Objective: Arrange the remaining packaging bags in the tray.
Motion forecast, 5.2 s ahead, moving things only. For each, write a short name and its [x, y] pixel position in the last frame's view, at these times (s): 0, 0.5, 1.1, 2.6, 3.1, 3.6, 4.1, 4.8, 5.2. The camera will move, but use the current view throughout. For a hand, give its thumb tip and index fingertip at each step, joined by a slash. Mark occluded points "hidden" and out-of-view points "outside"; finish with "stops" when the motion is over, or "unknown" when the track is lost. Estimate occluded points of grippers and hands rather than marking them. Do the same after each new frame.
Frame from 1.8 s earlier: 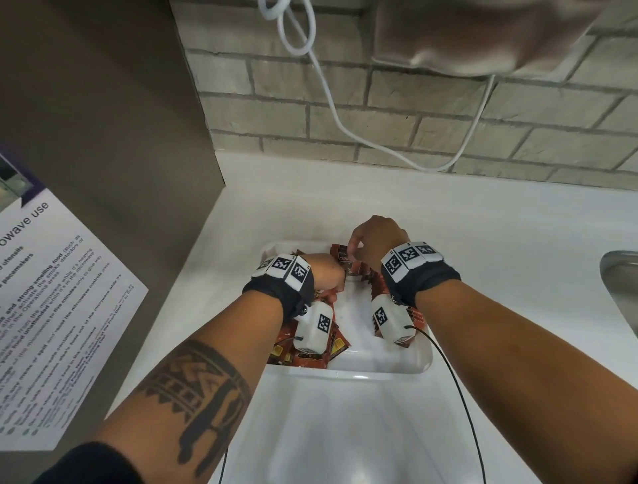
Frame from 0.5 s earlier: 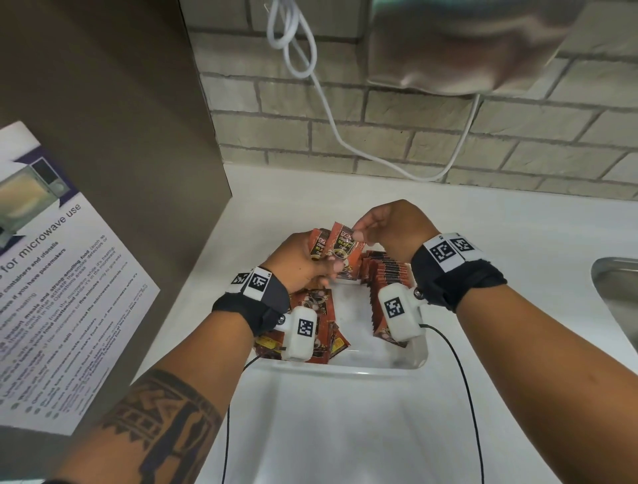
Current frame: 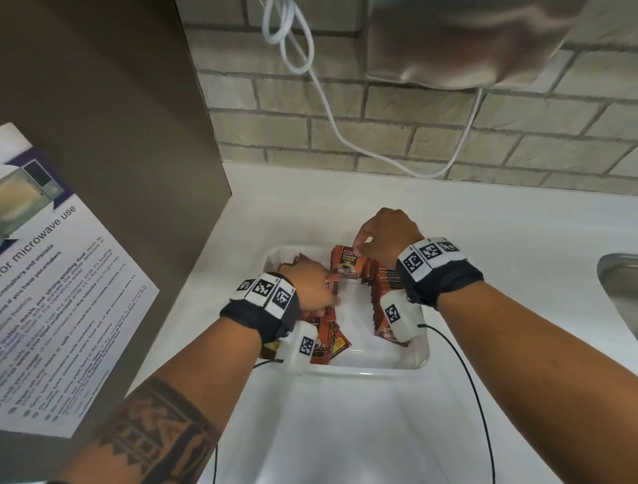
orange coffee sachet: hidden hidden hidden hidden hidden hidden [347, 252] [349, 267] [347, 264]
left hand: [337, 298]/[329, 300] [348, 299]/[338, 303] [351, 300]/[339, 302] [340, 294]/[322, 297] [360, 300]/[341, 299] [362, 300]/[342, 303] [358, 273]/[367, 264] [330, 295]/[323, 300] [348, 297]/[346, 293]
right hand: [359, 246]/[361, 244] [356, 249]/[353, 247] [357, 252]/[352, 252] [363, 248]/[359, 250] [362, 260]/[354, 265] [362, 263]/[359, 262] [353, 234]/[356, 245] [359, 249]/[356, 254] [360, 259]/[358, 261]

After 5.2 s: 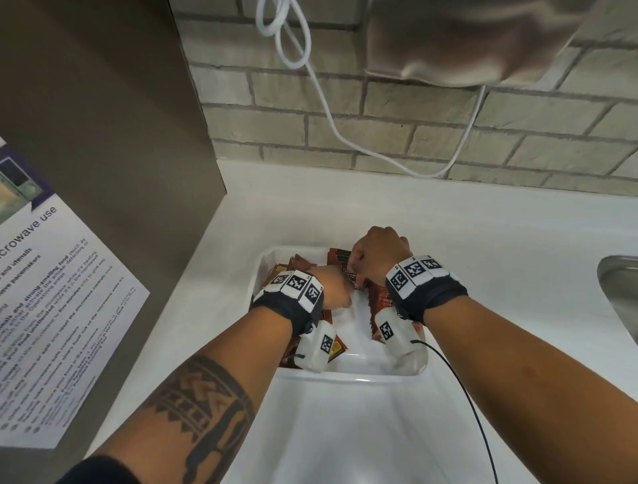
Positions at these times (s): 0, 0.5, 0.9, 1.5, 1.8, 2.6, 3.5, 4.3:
left hand: [345, 300]/[343, 295] [348, 300]/[343, 294] [346, 294]/[341, 295] [293, 313]/[307, 303] [317, 317]/[328, 317] [335, 295]/[335, 295] [336, 298]/[338, 298] [340, 295]/[337, 300]
right hand: [357, 261]/[355, 263] [358, 261]/[349, 266] [360, 252]/[353, 255] [320, 323]/[332, 327] [329, 317]/[342, 315] [372, 289]/[366, 287] [360, 293]/[356, 288] [359, 290]/[356, 287]

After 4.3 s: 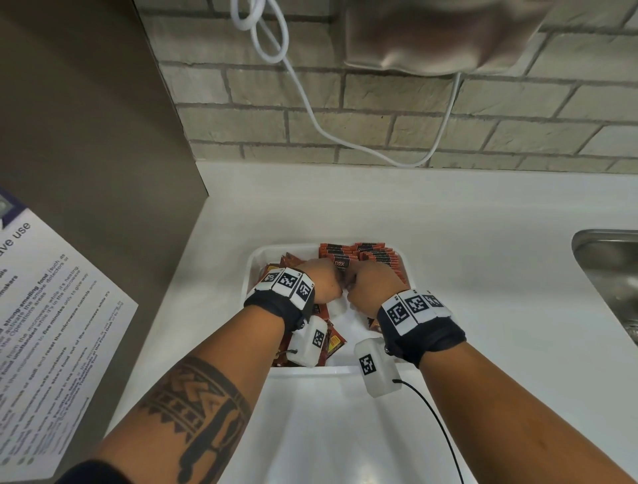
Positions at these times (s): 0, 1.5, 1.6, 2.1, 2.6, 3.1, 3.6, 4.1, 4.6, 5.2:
bunch of orange coffee sachets: hidden hidden hidden hidden [300, 308] [305, 319] [321, 315] [324, 297] [280, 269] [270, 272]
left hand: [335, 290]/[332, 295] [339, 292]/[335, 298] [339, 292]/[335, 297] [319, 281]/[326, 282] [283, 300]/[293, 288] [301, 304]/[321, 297] [295, 309]/[311, 299] [309, 262]/[307, 289] [280, 252]/[285, 254] [272, 257]/[272, 258]
right hand: [353, 283]/[349, 280] [357, 279]/[350, 265] [359, 281]/[349, 264] [354, 294]/[347, 297] [304, 322]/[325, 314] [299, 337]/[320, 310] [322, 331]/[329, 320] [332, 299]/[332, 294] [309, 291]/[321, 295] [308, 289]/[317, 292]

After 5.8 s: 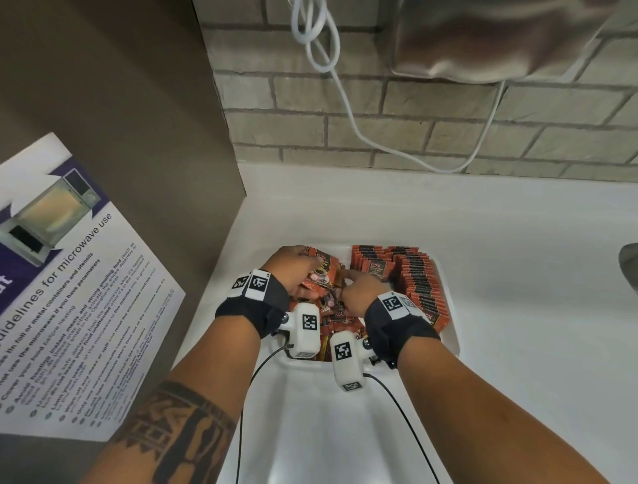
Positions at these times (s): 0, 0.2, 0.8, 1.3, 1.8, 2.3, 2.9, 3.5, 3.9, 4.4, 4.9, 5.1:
bunch of orange coffee sachets: [319, 271] [324, 273] [303, 257] [315, 260] [358, 258] [341, 249] [349, 240] [340, 239] [349, 243] [351, 236] [348, 240] [356, 251]
left hand: [323, 261]/[321, 262] [328, 264]/[326, 269] [301, 247]/[298, 256] [309, 247]/[308, 255] [351, 239]/[353, 245] [336, 232]/[335, 237] [333, 232]/[340, 226] [345, 235]/[335, 231] [361, 248]/[341, 232] [347, 230]/[341, 227] [348, 243]/[336, 242] [368, 256]/[358, 248]
right hand: [347, 292]/[340, 272] [345, 291]/[335, 279] [352, 295]/[341, 284] [346, 255]/[342, 258] [353, 264]/[363, 245] [390, 263]/[386, 244] [365, 252]/[373, 245] [390, 238]/[383, 222] [364, 251]/[371, 242] [362, 281]/[361, 271] [387, 251]/[387, 231] [358, 246]/[362, 212]

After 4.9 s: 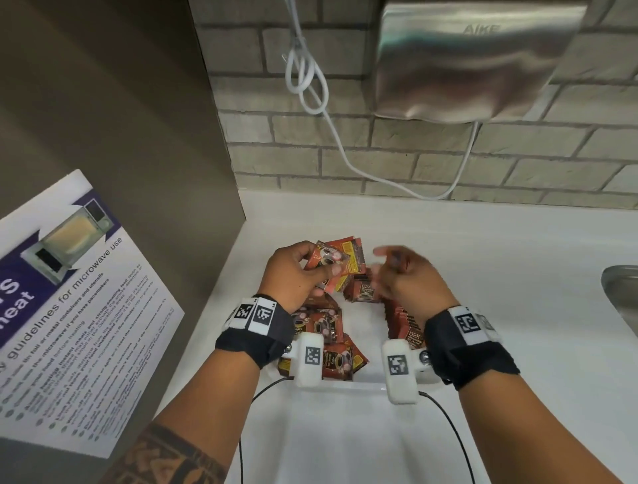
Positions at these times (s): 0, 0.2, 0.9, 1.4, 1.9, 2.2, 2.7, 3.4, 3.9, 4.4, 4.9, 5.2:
bunch of orange coffee sachets: [338, 261] [345, 272] [359, 265] [361, 258] [354, 257] [350, 263] [344, 263] [361, 259] [374, 258] [393, 257] [370, 270] [369, 260]
left hand: [338, 265]/[327, 264] [356, 277]/[346, 270] [355, 271]/[345, 252] [349, 271]/[346, 260] [330, 254]/[333, 246] [327, 250]/[340, 249] [336, 255]/[342, 242] [356, 265]/[346, 253] [356, 255]/[349, 260] [342, 249]/[340, 236] [344, 245]/[353, 243] [347, 247]/[361, 244]
right hand: [374, 272]/[373, 253] [346, 267]/[349, 236] [348, 295]/[346, 281] [355, 257]/[370, 240] [365, 252]/[371, 252] [360, 271]/[349, 255] [379, 261]/[372, 239] [359, 258]/[362, 248] [369, 254]/[369, 235] [373, 254]/[378, 232] [349, 265]/[345, 247] [348, 268]/[348, 257]

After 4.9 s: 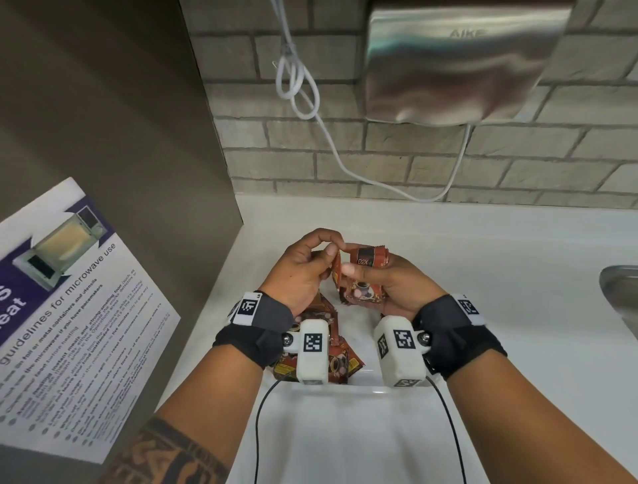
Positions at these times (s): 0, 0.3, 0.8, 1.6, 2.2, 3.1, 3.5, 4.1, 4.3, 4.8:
bunch of orange coffee sachets: [362, 273] [362, 263] [373, 275] [360, 295] [345, 275] [353, 272] [351, 274] [341, 309] [346, 331] [349, 327]
orange coffee sachet: hidden hidden hidden hidden hidden hidden [365, 274] [364, 291] stops
left hand: [336, 249]/[344, 247] [339, 250]/[353, 247] [354, 268]/[364, 246] [370, 314]/[374, 273] [367, 278]/[336, 209] [375, 291]/[377, 265] [379, 291]/[370, 267] [356, 323]/[350, 322] [371, 322]/[360, 322] [367, 320]/[358, 325]
right hand: [340, 268]/[338, 250] [340, 272]/[340, 260] [364, 280]/[351, 270] [342, 284]/[336, 281] [343, 277]/[339, 271] [367, 258]/[366, 250] [373, 257]/[375, 257] [376, 281]/[371, 285] [378, 288]/[372, 298] [373, 291]/[370, 294]

